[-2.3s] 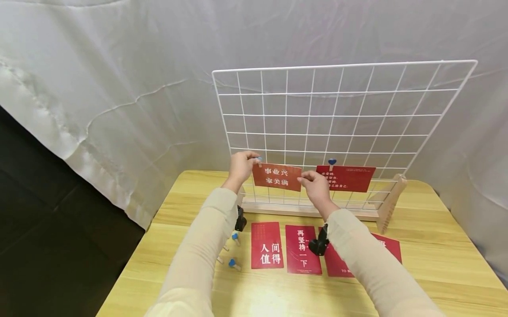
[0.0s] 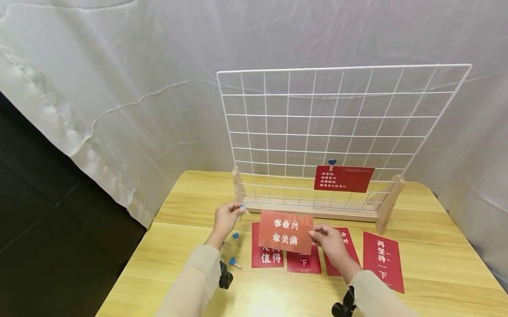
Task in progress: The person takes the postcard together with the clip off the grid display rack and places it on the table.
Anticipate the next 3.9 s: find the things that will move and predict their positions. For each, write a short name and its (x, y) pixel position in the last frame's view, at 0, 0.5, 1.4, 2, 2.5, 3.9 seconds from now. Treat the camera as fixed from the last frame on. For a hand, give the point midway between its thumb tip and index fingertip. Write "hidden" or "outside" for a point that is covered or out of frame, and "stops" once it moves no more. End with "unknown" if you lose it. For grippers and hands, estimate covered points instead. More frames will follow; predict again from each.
orange-red postcard with large white characters: (286, 232) (290, 256) (297, 284) (298, 298) stops
wooden clip with light blue top: (245, 210) (239, 226) (239, 249) (240, 249) (240, 250) hidden
left hand: (246, 207) (242, 225) (240, 246) (242, 246) (241, 246) (276, 211)
right hand: (310, 230) (316, 253) (322, 273) (324, 284) (326, 285) (345, 233)

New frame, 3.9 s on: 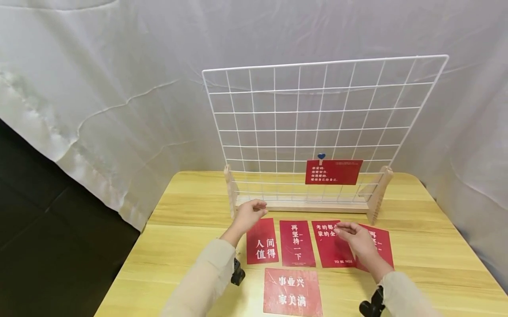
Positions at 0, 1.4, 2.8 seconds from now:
left hand: (268, 208) (316, 163) (324, 157)
right hand: (337, 226) (359, 177) (360, 170)

